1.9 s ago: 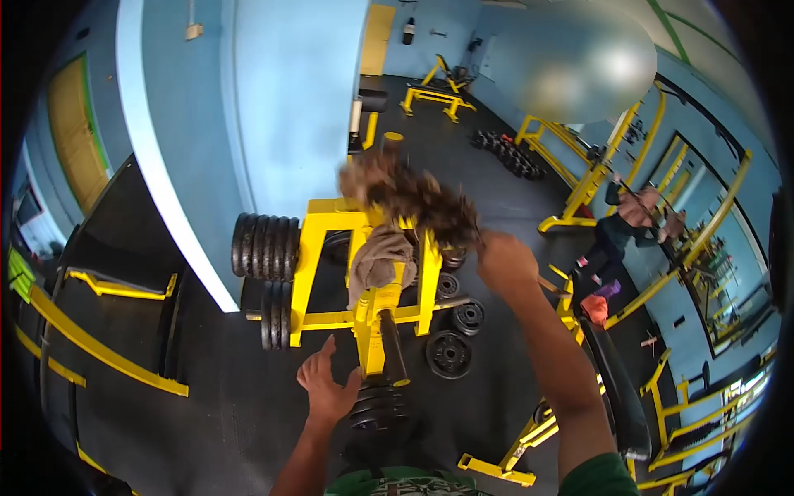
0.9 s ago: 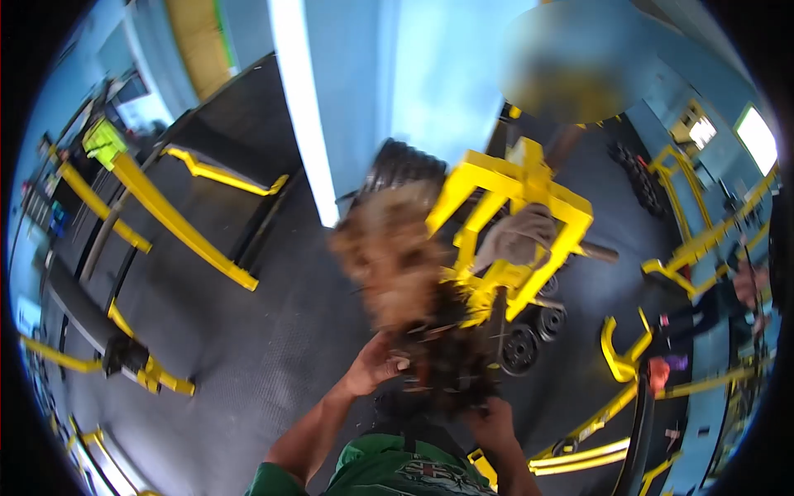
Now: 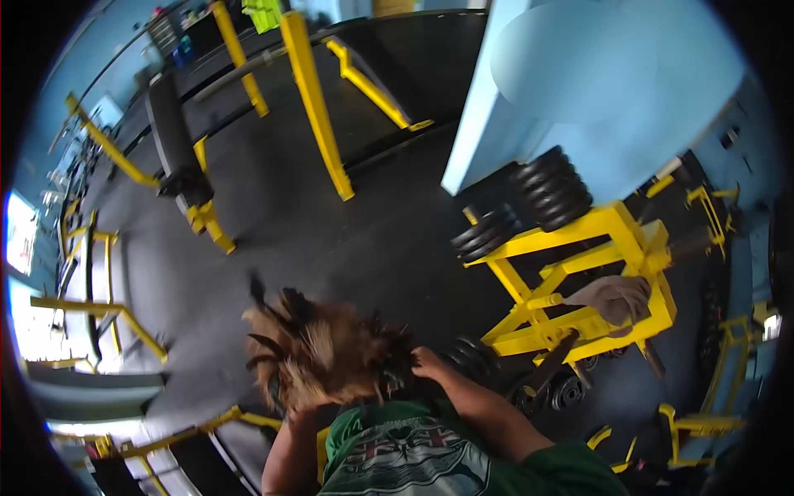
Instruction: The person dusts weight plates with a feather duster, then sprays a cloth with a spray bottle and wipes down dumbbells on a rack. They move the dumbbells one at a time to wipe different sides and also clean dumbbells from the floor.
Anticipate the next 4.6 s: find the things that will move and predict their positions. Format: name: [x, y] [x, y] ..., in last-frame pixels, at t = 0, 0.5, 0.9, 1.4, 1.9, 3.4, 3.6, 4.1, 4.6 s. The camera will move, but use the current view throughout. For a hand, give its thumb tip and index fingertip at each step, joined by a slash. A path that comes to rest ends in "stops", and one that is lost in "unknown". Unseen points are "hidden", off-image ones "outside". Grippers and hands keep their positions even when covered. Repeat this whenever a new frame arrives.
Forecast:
brown feather duster: [333, 357] [394, 313] [377, 237] [488, 211] [562, 157] [604, 207] [630, 220] [649, 240] [660, 295]
left hand: [343, 368]/[362, 359] [386, 302]/[386, 280] [362, 192]/[378, 183] [473, 124]/[481, 119] [532, 119]/[546, 119] [593, 137]/[600, 138] [613, 150]/[621, 156] [642, 188]/[646, 197] [666, 237]/[659, 237]
right hand: [404, 366]/[409, 367] [413, 338]/[413, 334] [390, 281]/[392, 279] [427, 198]/[429, 200] [492, 169]/[496, 172] [571, 178]/[572, 181] [586, 173]/[587, 176] [629, 200]/[626, 210] [633, 260]/[632, 265]

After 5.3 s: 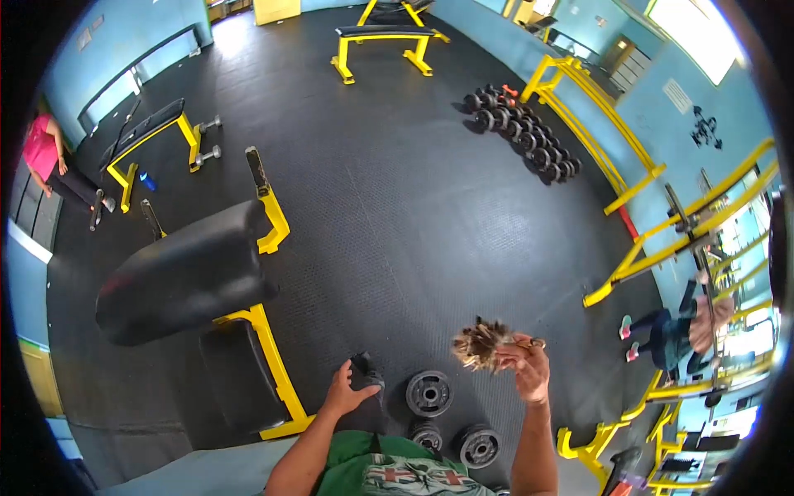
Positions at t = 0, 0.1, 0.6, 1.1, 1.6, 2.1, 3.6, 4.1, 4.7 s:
brown feather duster: [485, 346] [495, 326] [457, 221] [417, 130] [394, 109] [347, 47] outside outside outside
left hand: [377, 390]/[348, 361] [378, 358]/[349, 331] [360, 189]/[338, 186] [343, 100]/[331, 106] [322, 55]/[314, 63] [309, 36]/[302, 42] [305, 0]/[304, 3] outside outside
right hand: [517, 349]/[511, 338] [514, 307]/[512, 303] [453, 178]/[458, 188] [400, 117]/[405, 119] [377, 104]/[381, 105] [333, 44]/[336, 46] outside/[318, 1] outside outside

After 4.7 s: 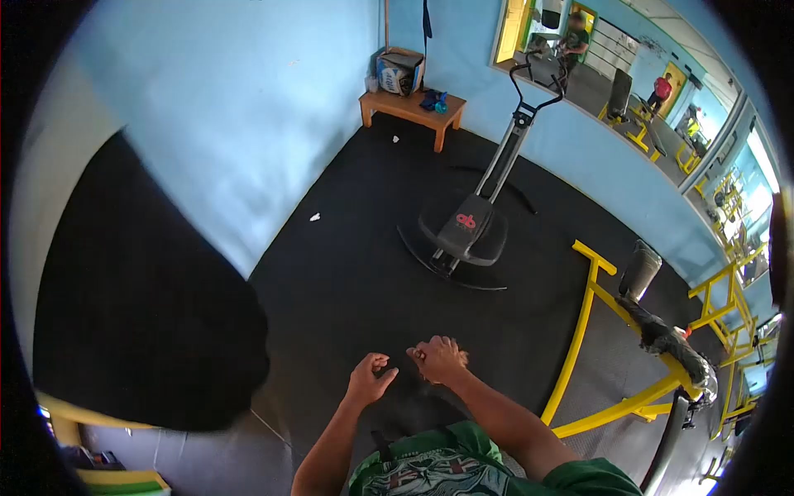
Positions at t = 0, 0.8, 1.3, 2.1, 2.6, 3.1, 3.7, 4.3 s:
brown feather duster: [444, 356] [349, 149] [393, 97] [460, 92] [460, 107] [450, 113] [448, 112] [449, 105]
blue spray bottle: [440, 104] [440, 104] [440, 104] [440, 104] [443, 105] [438, 101] [421, 95] [413, 97]
left hand: [396, 372]/[385, 360] [359, 157]/[353, 150] [390, 107]/[396, 104] [434, 80]/[434, 84] [444, 103]/[438, 102] [439, 99]/[437, 98] [421, 94]/[420, 93] [414, 96]/[412, 95]
right hand: [411, 348]/[422, 349] [355, 143]/[356, 145] [393, 103]/[390, 106] [445, 95]/[446, 98] [451, 113]/[451, 116] [443, 122]/[444, 123] [438, 119]/[439, 122] [426, 106]/[433, 107]

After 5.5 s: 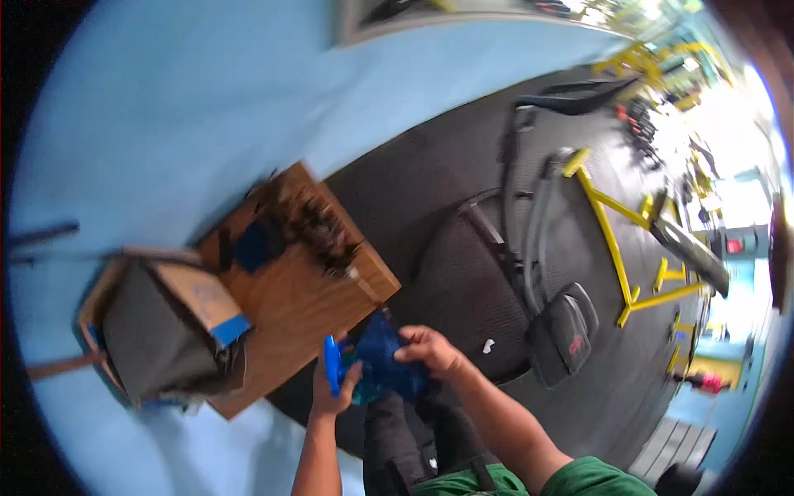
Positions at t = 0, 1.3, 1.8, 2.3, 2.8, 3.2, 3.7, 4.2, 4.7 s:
blue spray bottle: [350, 376] outside [664, 460] [681, 411] [693, 367] [699, 348] [707, 330] [713, 302] [716, 274]
blue cloth: [387, 355] outside [636, 463] [642, 414] [682, 384] [680, 375] [693, 344] [703, 321] [714, 282]
left hand: [358, 367]/[332, 336] outside [653, 460]/[657, 452] [674, 410]/[678, 403] [686, 368]/[688, 361] [693, 350]/[695, 344] [702, 332]/[702, 327] [708, 304]/[708, 299] [713, 274]/[713, 269]
right hand: [400, 354]/[397, 349] outside [642, 450]/[643, 448] [644, 406]/[641, 409] [681, 379]/[683, 379] [682, 377]/[680, 373] [693, 341]/[692, 342] [701, 318]/[703, 318] [715, 281]/[714, 281]

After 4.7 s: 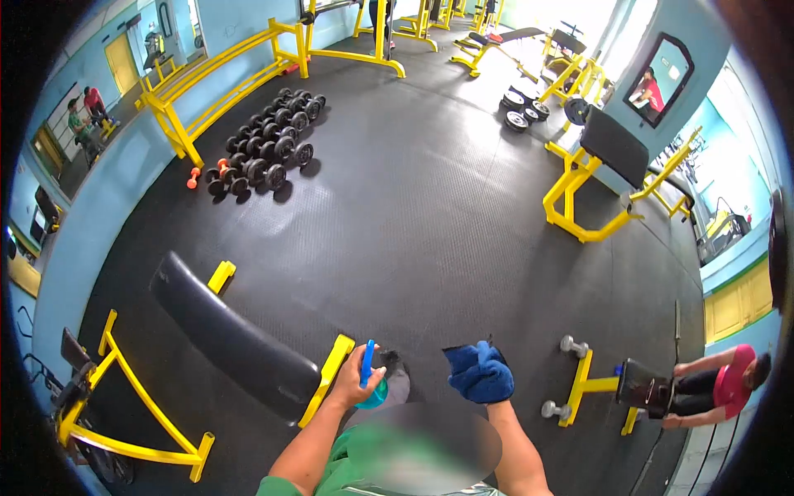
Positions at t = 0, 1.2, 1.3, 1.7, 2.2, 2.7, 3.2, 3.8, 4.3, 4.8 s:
blue spray bottle: [371, 379] [406, 101] [400, 91] [377, 71] [357, 46] [329, 38] [319, 31] [295, 53] [294, 69] [297, 69]
blue cloth: [479, 372] [447, 86] [440, 83] [407, 58] [380, 36] [349, 25] [317, 34] [291, 58] [288, 77] [291, 79]
left hand: [384, 372]/[374, 347] [411, 100]/[404, 96] [406, 89]/[399, 86] [381, 70]/[373, 68] [359, 45]/[352, 44] [330, 37]/[322, 37] [322, 29]/[316, 31] [295, 52]/[291, 56] [294, 70]/[290, 74] [297, 70]/[294, 74]
right hand: [489, 364]/[487, 364] [446, 83]/[446, 86] [432, 83]/[435, 84] [400, 61]/[402, 60] [376, 36]/[377, 38] [345, 28]/[347, 27] [315, 34]/[311, 37] [291, 60]/[291, 61] [293, 99]/[294, 100] [290, 101]/[291, 100]

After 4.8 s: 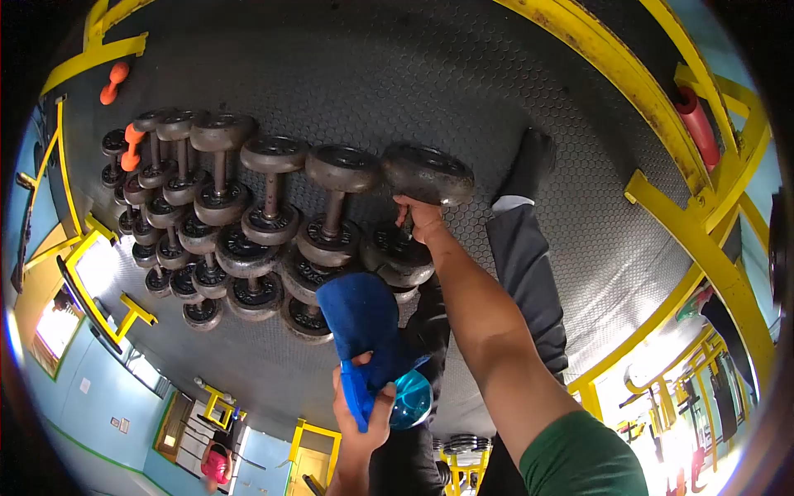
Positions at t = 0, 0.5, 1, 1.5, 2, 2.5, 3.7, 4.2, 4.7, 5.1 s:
blue spray bottle: [387, 398] [365, 416] outside hidden hidden hidden hidden hidden hidden hidden
blue cloth: [365, 322] [338, 357] outside hidden hidden hidden hidden hidden [751, 377] hidden
large black dumbbell: [412, 217] [441, 239] outside hidden hidden hidden hidden hidden hidden hidden
left hand: [389, 391]/[368, 364] [360, 414]/[338, 385] outside unknown
right hand: [393, 198]/[400, 202] [431, 219]/[435, 226] outside unknown

